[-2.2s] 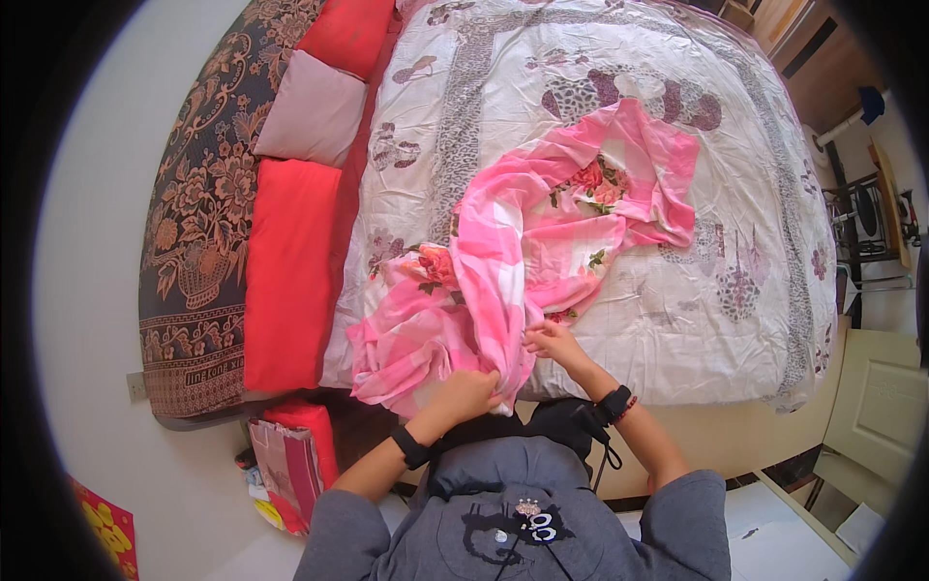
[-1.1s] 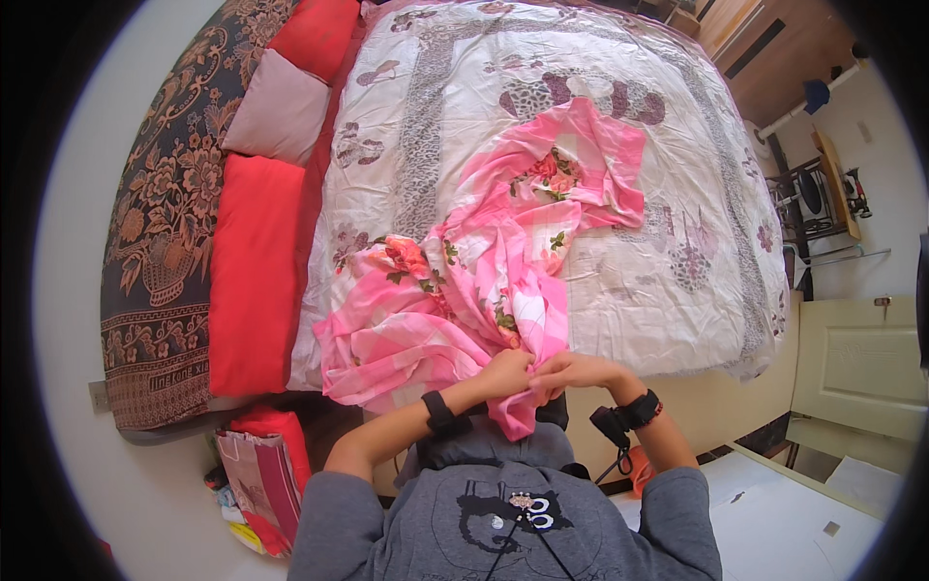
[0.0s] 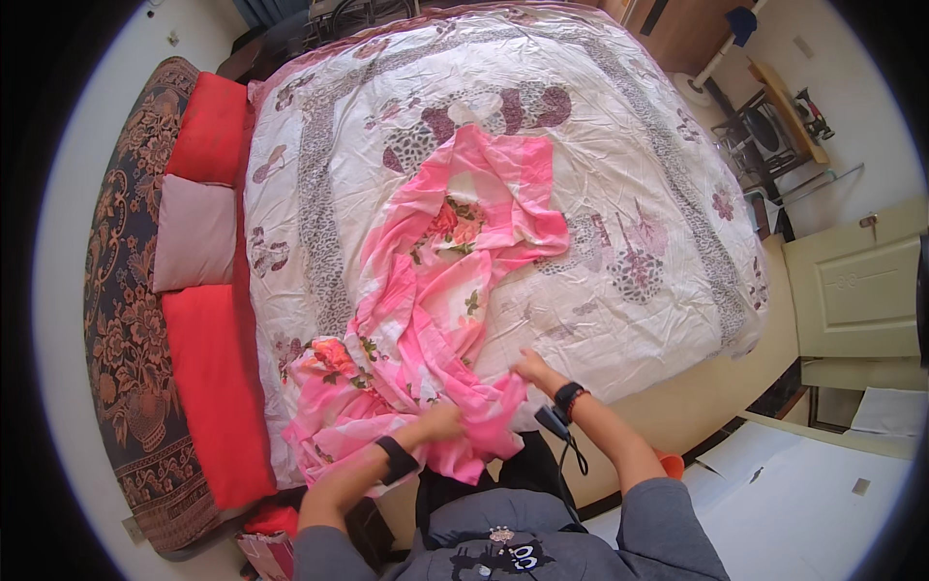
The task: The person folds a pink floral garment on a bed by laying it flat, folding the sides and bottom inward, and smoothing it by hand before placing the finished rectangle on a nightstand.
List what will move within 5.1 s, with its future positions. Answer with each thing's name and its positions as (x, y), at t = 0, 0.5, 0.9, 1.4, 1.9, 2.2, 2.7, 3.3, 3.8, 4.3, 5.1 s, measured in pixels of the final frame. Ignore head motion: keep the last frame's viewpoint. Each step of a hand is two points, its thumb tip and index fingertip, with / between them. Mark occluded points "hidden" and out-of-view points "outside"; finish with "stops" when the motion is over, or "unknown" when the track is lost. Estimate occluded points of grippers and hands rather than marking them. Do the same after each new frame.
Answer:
pink checked floral sheet: (421, 305) (464, 172) (471, 217) (472, 215) (462, 255) (447, 276) (427, 363) (435, 421) (427, 441) (396, 458) (381, 446)
left hand: (451, 426)/(448, 423) (501, 231)/(488, 218) (506, 275)/(505, 279) (502, 285)/(502, 290) (501, 292)/(501, 295) (500, 299)/(498, 299) (475, 419)/(474, 401) (457, 431)/(454, 424) (471, 458)/(466, 455) (376, 385)/(372, 385) (479, 425)/(474, 418)
right hand: (502, 363)/(508, 345) (539, 108)/(530, 98) (551, 171)/(549, 167) (539, 148)/(546, 150) (536, 254)/(540, 250) (581, 322)/(586, 317) (611, 497)/(612, 492) outside outside outside outside

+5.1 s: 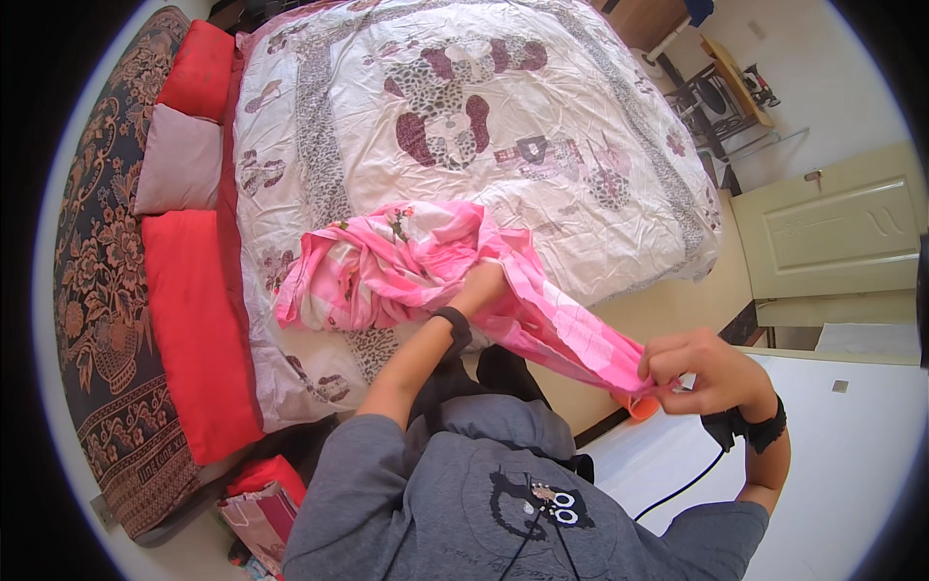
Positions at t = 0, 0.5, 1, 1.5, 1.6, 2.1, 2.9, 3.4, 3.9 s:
pink checked floral sheet: (436, 269) (442, 263) (479, 304) (474, 243) (476, 254) (485, 193) (497, 248) (607, 174) (706, 118)
left hand: (508, 283)/(500, 281) (472, 250)/(474, 242) (407, 215)/(410, 215) (274, 140)/(276, 137) (262, 167)/(264, 164) (149, 135)/(152, 122) (123, 225)/(132, 222) (187, 8)/(193, 19) outside
right hand: (669, 396)/(671, 384) (674, 528)/(663, 518) (801, 476)/(809, 476) (804, 313)/(804, 318) (819, 307)/(815, 311) (860, 289)/(859, 285) (822, 276)/(822, 271) (770, 258)/(768, 255) (760, 244)/(758, 244)

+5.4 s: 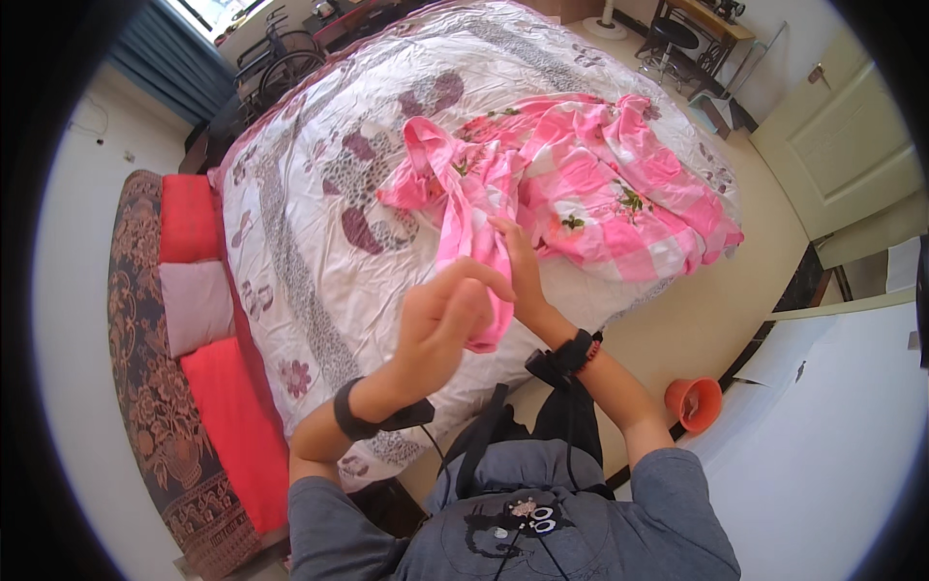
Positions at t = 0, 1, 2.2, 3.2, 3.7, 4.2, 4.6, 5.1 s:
pink checked floral sheet: (566, 189) (403, 404) (455, 356) (485, 330) (262, 406) (250, 370) (245, 429) (248, 457)
left hand: (462, 278)/(496, 292) outside outside (442, 580)/(432, 566) (252, 548)/(245, 537) (239, 547)/(233, 538) (257, 531)/(254, 522) (277, 544)/(277, 542)
right hand: (489, 259)/(494, 231) (440, 523)/(424, 519) (412, 362)/(405, 357) (551, 413)/(539, 401) (227, 197)/(237, 188) (125, 349)/(116, 342) (152, 310)/(147, 308) (179, 358)/(180, 354)

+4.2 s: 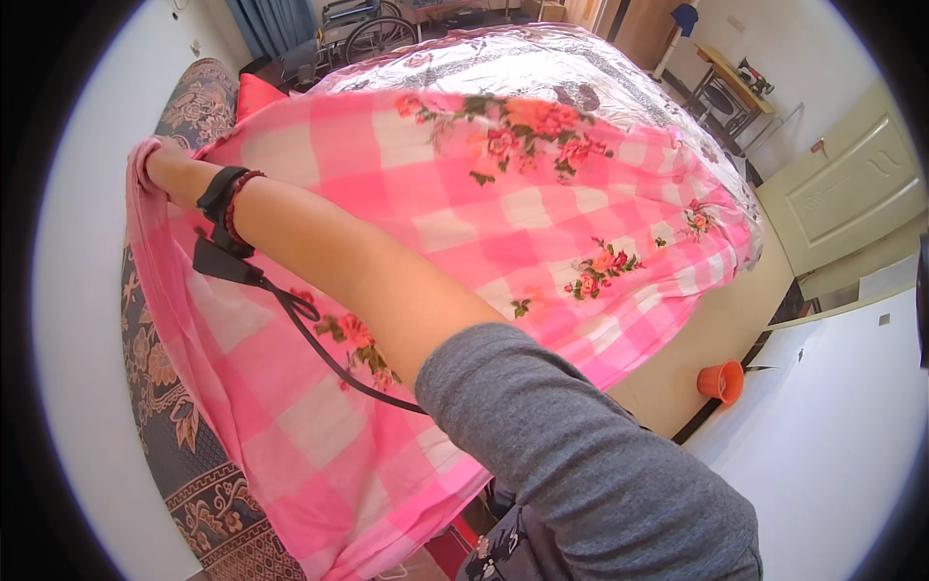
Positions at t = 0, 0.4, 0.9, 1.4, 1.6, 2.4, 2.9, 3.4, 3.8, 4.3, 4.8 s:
pink checked floral sheet: (464, 247) (443, 332) (439, 380) (510, 384) (529, 406) (520, 399) (532, 356) (535, 340) (502, 330) (598, 337) (605, 330)
left hand: (319, 569)/(304, 557) (356, 535)/(344, 521) (382, 551)/(378, 548) (414, 566)/(409, 560) (429, 572)/(424, 577) outside outside outside (368, 541)/(359, 543) (528, 389)/(515, 372) (513, 375)/(503, 369)
right hand: (170, 184)/(158, 169) (283, 127)/(280, 117) (345, 195)/(335, 196) (559, 258)/(570, 253) (612, 277)/(611, 265) (543, 178)/(539, 179) (545, 152)/(538, 161) (531, 44)/(524, 40) (497, 166)/(499, 161) (523, 377)/(518, 368) (529, 366)/(517, 357)

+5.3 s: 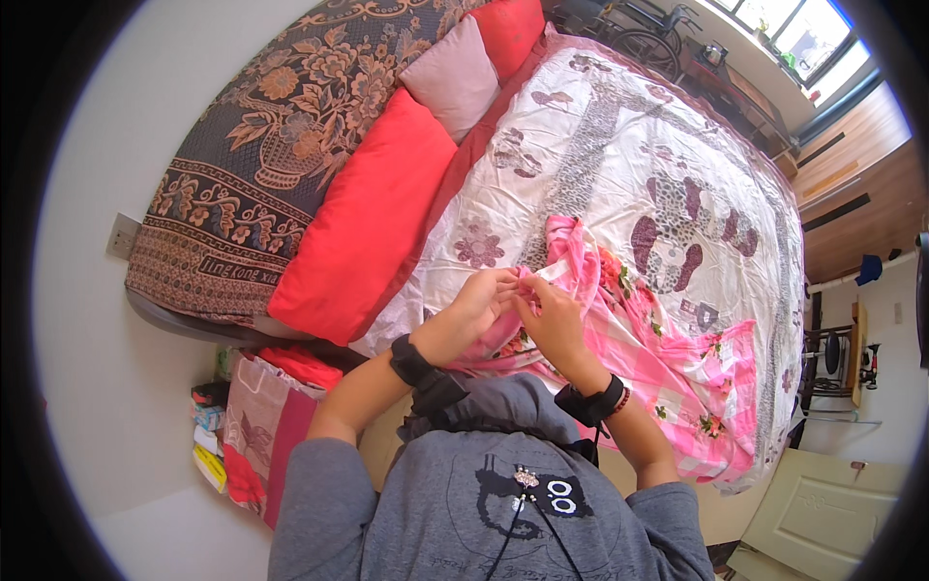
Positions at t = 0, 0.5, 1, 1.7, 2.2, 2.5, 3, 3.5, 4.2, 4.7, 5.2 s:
pink checked floral sheet: (617, 327) (588, 342) (631, 317) (663, 325) (665, 341) (660, 350) (622, 346) (644, 361) (649, 350) (651, 345) (655, 341)
left hand: (513, 274)/(518, 271) (498, 291)/(494, 277) (561, 313)/(553, 278) (590, 370)/(598, 356) (565, 352)/(579, 323) (558, 335)/(563, 331) (474, 282)/(474, 281) (552, 317)/(549, 314) (554, 319)/(561, 320) (559, 324)/(554, 325) (549, 318)/(542, 315)
right hand: (523, 298)/(527, 286) (567, 292)/(574, 284) (770, 344)/(787, 344) (831, 359)/(839, 378) (844, 404)/(843, 407) (841, 402)/(841, 404) (746, 397)/(747, 396) (541, 337)/(556, 324) (573, 325)/(579, 330) (570, 328)/(577, 326) (548, 340)/(552, 340)

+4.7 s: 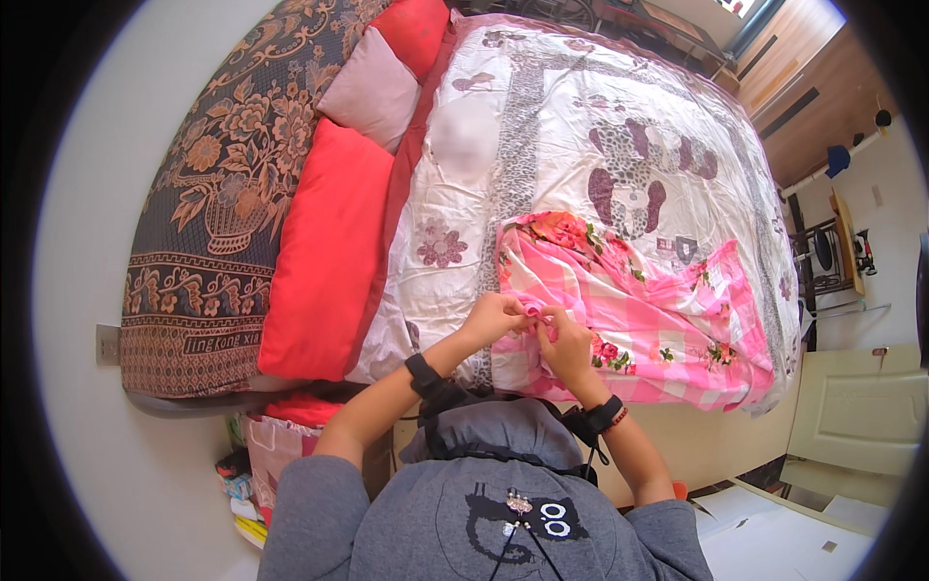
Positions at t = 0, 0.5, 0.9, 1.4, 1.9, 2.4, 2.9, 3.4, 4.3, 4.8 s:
pink checked floral sheet: (627, 312) (630, 307) (632, 311) (637, 313) (640, 313) (648, 318) (647, 325) stops
left hand: (530, 317)/(526, 319) (517, 316)/(509, 314) (518, 320)/(508, 318) (525, 323)/(520, 319) (527, 325)/(525, 318) (511, 300)/(508, 308) (456, 297)/(464, 285) (450, 301)/(451, 305) (461, 298)/(473, 294) (499, 287)/(506, 273)
right hand: (540, 320)/(546, 315) (522, 337)/(527, 335) (525, 332)/(533, 336) (526, 333)/(531, 335) (527, 333)/(530, 330) (536, 345)/(538, 338) (694, 349)/(694, 361) (669, 396)/(669, 378) (693, 384)/(698, 378) (717, 376)/(726, 383)

